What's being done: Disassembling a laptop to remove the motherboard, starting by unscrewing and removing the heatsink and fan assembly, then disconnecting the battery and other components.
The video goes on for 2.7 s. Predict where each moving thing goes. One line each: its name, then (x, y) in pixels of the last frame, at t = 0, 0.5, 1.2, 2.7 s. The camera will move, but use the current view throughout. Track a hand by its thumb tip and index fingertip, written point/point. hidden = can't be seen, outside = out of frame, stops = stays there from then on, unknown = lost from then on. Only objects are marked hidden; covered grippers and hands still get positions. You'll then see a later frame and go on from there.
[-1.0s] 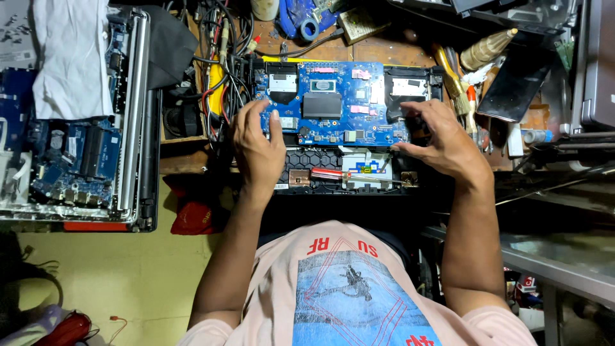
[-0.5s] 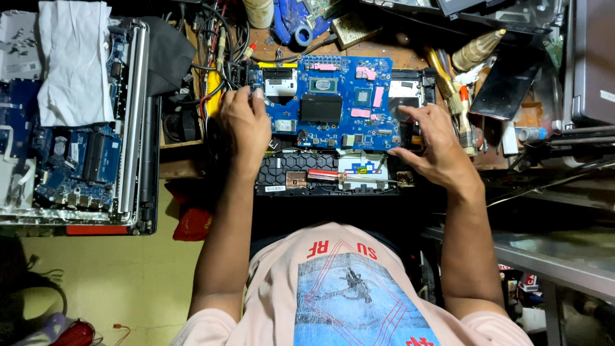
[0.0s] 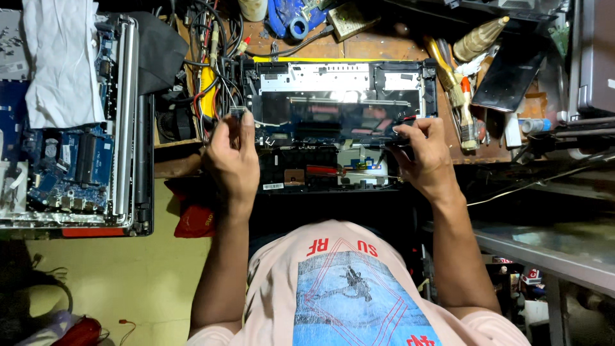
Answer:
blue laptop motherboard: (332, 125) (322, 168) (316, 167) (316, 170)
left hand: (243, 115)/(248, 132) (258, 173)/(243, 156) (251, 177)/(240, 159) (254, 184)/(242, 166)
right hand: (394, 146)/(396, 129) (394, 161)/(388, 151) (385, 170)/(386, 144) (384, 160)/(390, 164)

